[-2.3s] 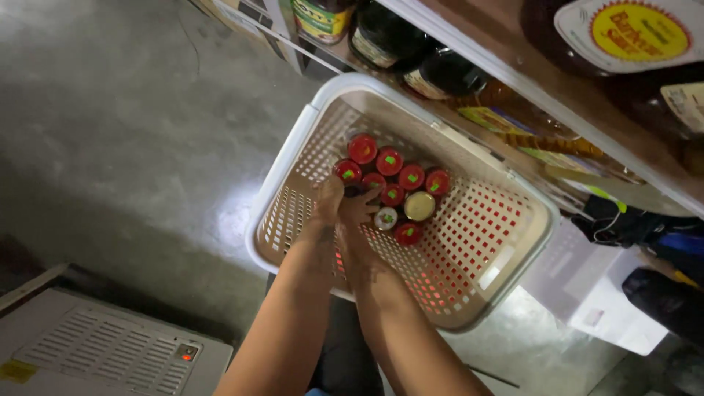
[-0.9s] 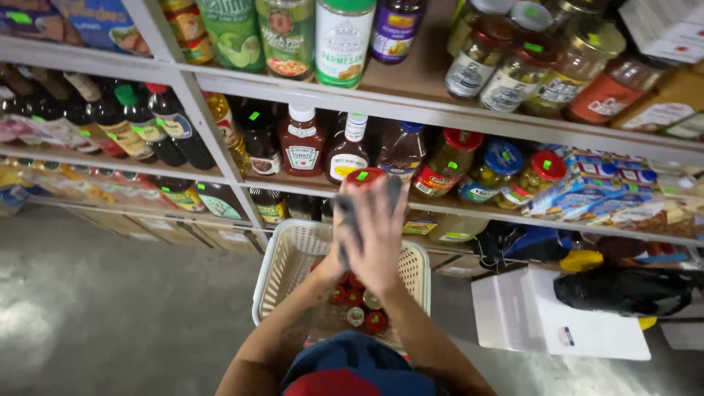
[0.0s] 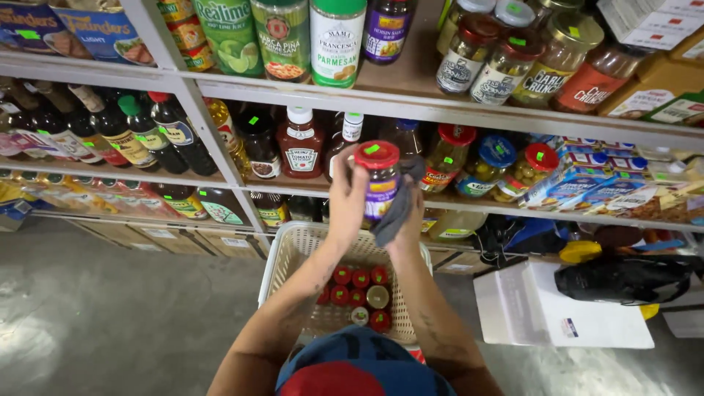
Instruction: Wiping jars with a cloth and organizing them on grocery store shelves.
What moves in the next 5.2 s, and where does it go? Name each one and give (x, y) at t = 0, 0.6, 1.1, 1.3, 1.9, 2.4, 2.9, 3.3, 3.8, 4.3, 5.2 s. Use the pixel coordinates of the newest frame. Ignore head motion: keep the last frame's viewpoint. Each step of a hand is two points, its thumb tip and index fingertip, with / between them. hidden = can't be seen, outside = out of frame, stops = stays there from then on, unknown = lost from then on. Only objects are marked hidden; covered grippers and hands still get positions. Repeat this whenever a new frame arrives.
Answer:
dark gray cloth: (398, 209) (384, 204) (396, 215) (387, 196) (387, 207) (388, 224) (388, 223) (384, 199) (379, 225) (391, 185) (378, 232)
left hand: (367, 165)/(363, 145) (366, 168)/(355, 156) (390, 175)/(374, 150) (379, 178)/(369, 158) (382, 175)/(364, 152) (375, 171)/(365, 141) (365, 186)/(359, 154) (380, 182)/(375, 163) (360, 184)/(358, 155) (384, 179)/(375, 163) (378, 178)/(361, 144)
right hand: (405, 179)/(395, 172) (383, 182)/(382, 164) (410, 178)/(408, 171) (366, 199)/(390, 167) (392, 185)/(398, 167) (421, 179)/(403, 170) (414, 179)/(391, 165) (380, 196)/(392, 156) (414, 179)/(388, 174) (370, 204)/(398, 166) (418, 186)/(394, 181)

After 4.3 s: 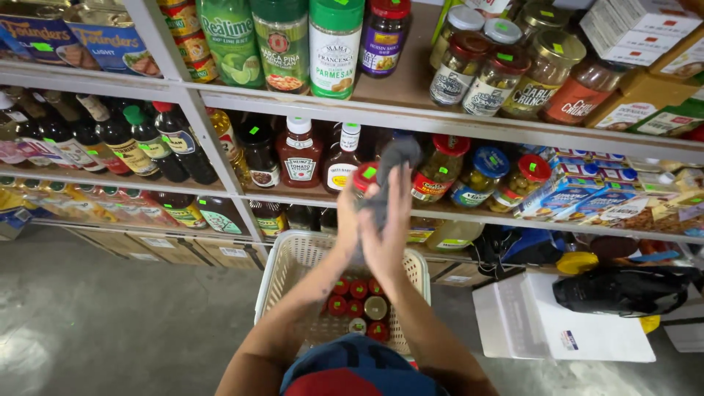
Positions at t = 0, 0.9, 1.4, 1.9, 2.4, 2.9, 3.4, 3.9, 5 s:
red-lidded jar with purple label: (370, 189) (377, 186) (376, 195) (365, 186) (369, 200) (365, 182) (359, 176) (380, 177) (376, 183)
dark gray cloth: (387, 187) (376, 234) (393, 235) (377, 239) (385, 177) (376, 209) (364, 218) (382, 227) (371, 243)
left hand: (381, 182)/(372, 168) (374, 181)/(358, 149) (377, 181)/(370, 161) (365, 183)/(351, 155) (394, 217)/(368, 175) (371, 173)/(355, 157) (355, 167)/(355, 151) (379, 171)/(361, 149) (391, 185)/(366, 144)
right hand: (368, 206)/(394, 169) (413, 188)/(391, 184) (394, 159)/(394, 159) (401, 176)/(374, 172) (384, 198)/(383, 165) (379, 196)/(388, 173) (366, 193)/(385, 168) (404, 183)/(391, 174) (412, 189)/(392, 183)

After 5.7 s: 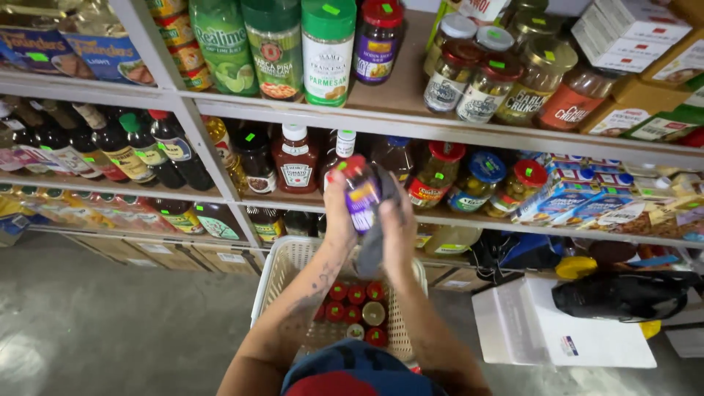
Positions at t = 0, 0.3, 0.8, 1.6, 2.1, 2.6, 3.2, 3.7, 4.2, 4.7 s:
red-lidded jar with purple label: (359, 195) (359, 195) (395, 146) (382, 62) (377, 60) (379, 61) (378, 58) (377, 54) (379, 50) (378, 45)
dark gray cloth: (376, 225) (388, 217) (408, 200) (406, 135) (404, 136) (404, 138) (402, 137) (404, 131) (405, 128) (403, 125)
red-lidded jar with purple label: (377, 43) (377, 43) (377, 43) (377, 43) (377, 43) (377, 43) (377, 43) outside stops
left hand: (338, 170)/(357, 168) (316, 174)/(355, 174) (404, 182)/(403, 98) (369, 90)/(356, 61) (373, 103)/(358, 83) (373, 102)/(359, 80) (371, 110)/(358, 78) (370, 105)/(359, 73) (373, 98)/(359, 75) (375, 93)/(360, 74)
right hand: (380, 200)/(388, 179) (416, 199)/(406, 183) (367, 196)/(393, 141) (364, 99)/(392, 70) (365, 95)/(387, 47) (363, 93)/(386, 58) (360, 88)/(381, 50) (365, 84)/(382, 44) (366, 78)/(383, 44) (367, 74)/(387, 39)

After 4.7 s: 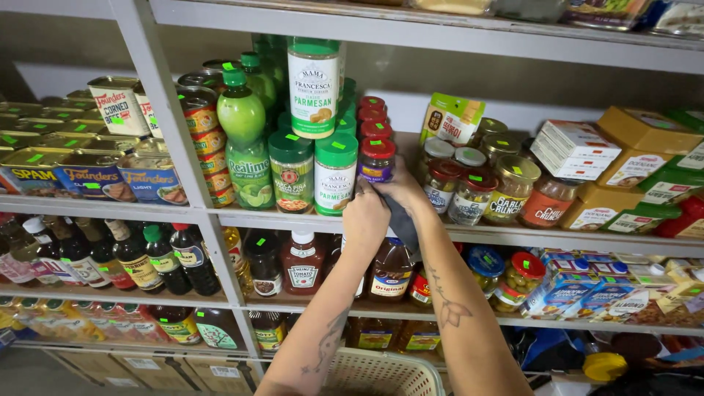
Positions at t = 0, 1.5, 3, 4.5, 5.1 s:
left hand: (375, 199)/(363, 184) (381, 184)/(380, 197) (387, 180)/(383, 175) (392, 168)/(366, 174) (391, 163)/(367, 172)
right hand: (368, 183)/(383, 156) (361, 175)/(374, 146) (386, 136)/(374, 144) (372, 154)/(373, 156) (380, 153)/(380, 161)

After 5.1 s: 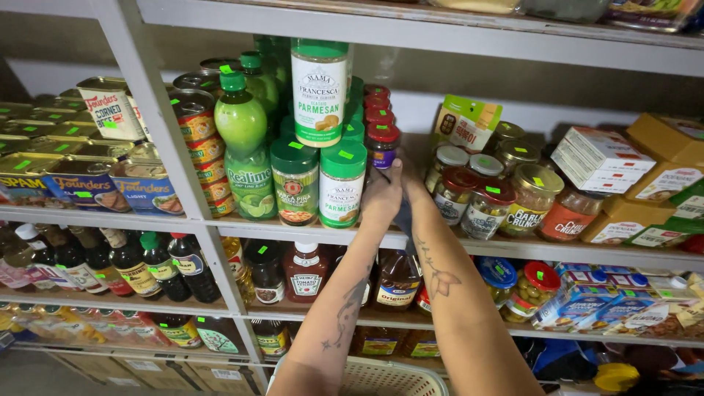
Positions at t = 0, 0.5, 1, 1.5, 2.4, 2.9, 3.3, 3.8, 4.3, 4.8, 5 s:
red-lidded jar with purple label: (382, 147) (382, 146) (381, 143) (386, 148) hidden hidden hidden hidden hidden (387, 217) (387, 217)
red-lidded jar with purple label: hidden hidden hidden hidden (327, 374) (327, 374) (327, 374) (335, 390) (347, 351) (391, 379) (375, 357)
dark gray cloth: (404, 217) (401, 215) (402, 216) (405, 219) outside outside outside outside (403, 386) (412, 353) (392, 344)
left hand: (398, 162)/(372, 170) (399, 159)/(373, 168) (394, 164)/(375, 165) (401, 162)/(374, 166) (423, 388)/(432, 369) outside outside outside outside/(352, 372) (402, 380)/(378, 330) (374, 328)/(367, 309)
right hand: (387, 150)/(386, 158) (381, 156)/(388, 156) (384, 148)/(388, 150) (386, 152)/(381, 152) (388, 361)/(386, 349) (375, 394)/(375, 390) outside outside (391, 368)/(393, 349) (415, 308)/(411, 303) (390, 337)/(385, 317)

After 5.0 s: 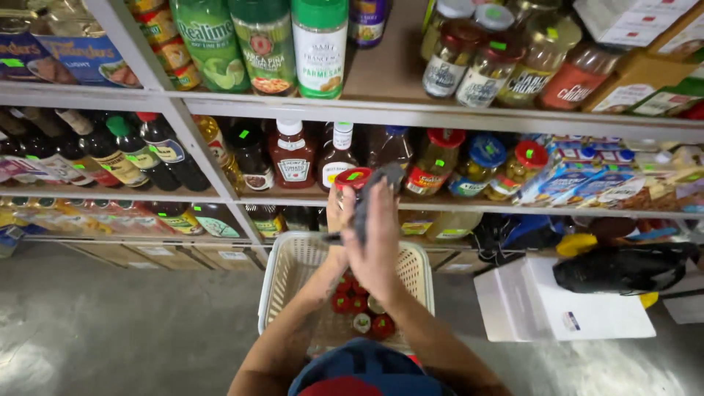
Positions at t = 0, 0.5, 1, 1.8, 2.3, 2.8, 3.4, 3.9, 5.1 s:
red-lidded jar with purple label: (352, 194) (351, 188) (358, 197) (345, 197) (367, 195) (361, 205) (353, 197) (353, 202) (343, 193)
dark gray cloth: (374, 200) (382, 177) (364, 237) (367, 181) (378, 234) (373, 243) (370, 235) (374, 205) (381, 197)
left hand: (358, 193)/(351, 180) (353, 175)/(347, 171) (348, 173)/(342, 156) (365, 183)/(356, 174) (359, 182)/(346, 163) (367, 183)/(353, 167) (341, 186)/(338, 157) (349, 177)/(352, 169) (298, 171)/(342, 161)
right hand: (371, 191)/(367, 176) (348, 196)/(353, 165) (381, 194)/(378, 185) (349, 204)/(354, 172) (399, 191)/(388, 188) (394, 172)/(382, 166) (398, 190)/(380, 183) (374, 167)/(363, 158) (390, 201)/(388, 179)

